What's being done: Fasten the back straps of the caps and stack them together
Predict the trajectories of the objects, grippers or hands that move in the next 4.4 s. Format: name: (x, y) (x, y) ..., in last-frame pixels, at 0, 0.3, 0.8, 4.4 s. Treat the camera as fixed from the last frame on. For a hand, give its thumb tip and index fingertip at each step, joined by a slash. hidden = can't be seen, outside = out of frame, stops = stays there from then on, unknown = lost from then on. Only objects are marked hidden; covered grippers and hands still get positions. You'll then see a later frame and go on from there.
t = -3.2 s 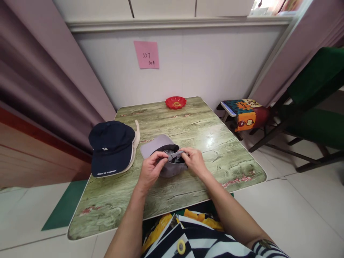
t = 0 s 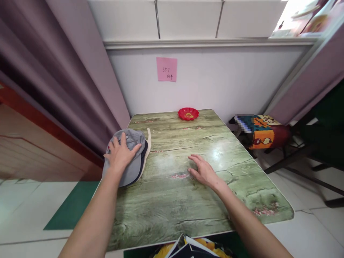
left hand: (140, 143)/(124, 133) (142, 147)/(126, 136) (144, 149)/(132, 139) (179, 135)/(182, 149)
right hand: (191, 169)/(188, 158) (191, 170)/(194, 154) (190, 169)/(193, 156) (191, 132)/(189, 146)

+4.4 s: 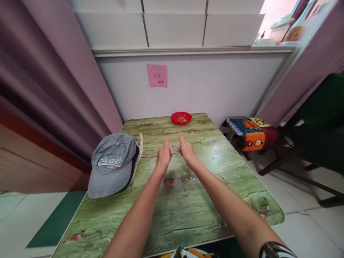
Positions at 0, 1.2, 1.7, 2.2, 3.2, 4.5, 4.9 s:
gray baseball cap: (112, 163) (112, 163) (115, 164) (133, 155) (172, 152) stops
left hand: (168, 142)/(172, 156) (150, 150)/(150, 149) (105, 144)/(105, 144) (129, 126)/(128, 125) (168, 158)/(172, 153) (165, 153)/(164, 153) (167, 154)/(167, 153)
right hand: (180, 138)/(179, 152) (182, 162)/(184, 166) (182, 162)/(183, 166) (183, 161)/(184, 165) (185, 160)/(183, 150) (175, 153)/(175, 149) (177, 149)/(175, 148)

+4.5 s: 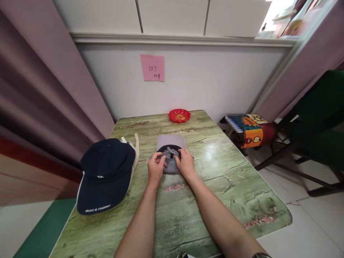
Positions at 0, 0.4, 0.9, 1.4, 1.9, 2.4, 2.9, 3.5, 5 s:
left hand: (166, 156)/(164, 156) (168, 157)/(167, 156) (170, 158)/(168, 158) (173, 160)/(173, 155) (173, 160)/(174, 154) (169, 157)/(166, 154) (169, 158)/(167, 153) (170, 159)/(168, 154) (171, 160)/(170, 154)
right hand: (176, 155)/(176, 151) (179, 151)/(176, 149) (171, 158)/(172, 159) (174, 155)/(175, 158) (175, 155)/(175, 158) (180, 148)/(176, 149) (174, 156)/(171, 159) (174, 153)/(174, 156) (172, 156)/(174, 160)

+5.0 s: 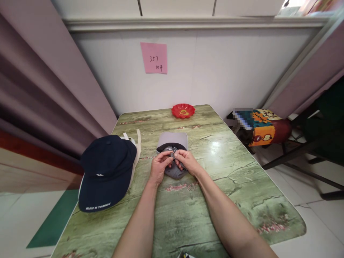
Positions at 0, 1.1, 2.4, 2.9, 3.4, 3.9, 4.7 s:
left hand: (173, 159)/(172, 153) (174, 159)/(173, 152) (173, 160)/(172, 155) (174, 161)/(173, 156) (175, 161)/(174, 156) (176, 161)/(175, 157) (173, 163)/(174, 161)
right hand: (174, 155)/(176, 159) (176, 155)/(176, 154) (173, 156)/(169, 155) (177, 149)/(173, 147) (186, 157)/(181, 159) (172, 157)/(169, 155) (171, 161)/(169, 160)

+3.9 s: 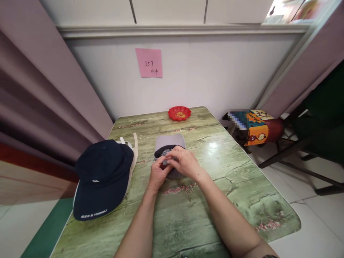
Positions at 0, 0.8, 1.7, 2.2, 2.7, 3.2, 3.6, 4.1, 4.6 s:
right hand: (169, 160)/(167, 158) (168, 164)/(167, 163) (173, 165)/(170, 166) (173, 163)/(170, 165) (174, 152)/(175, 150) (173, 157)/(174, 158) (177, 157)/(176, 160) stops

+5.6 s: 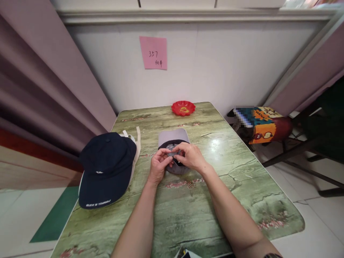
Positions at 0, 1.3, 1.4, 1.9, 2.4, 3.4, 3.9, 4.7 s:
left hand: (173, 158)/(169, 153) (169, 154)/(169, 157) (170, 155)/(168, 156) (164, 154)/(163, 156) (170, 155)/(168, 149) (174, 158)/(171, 152) stops

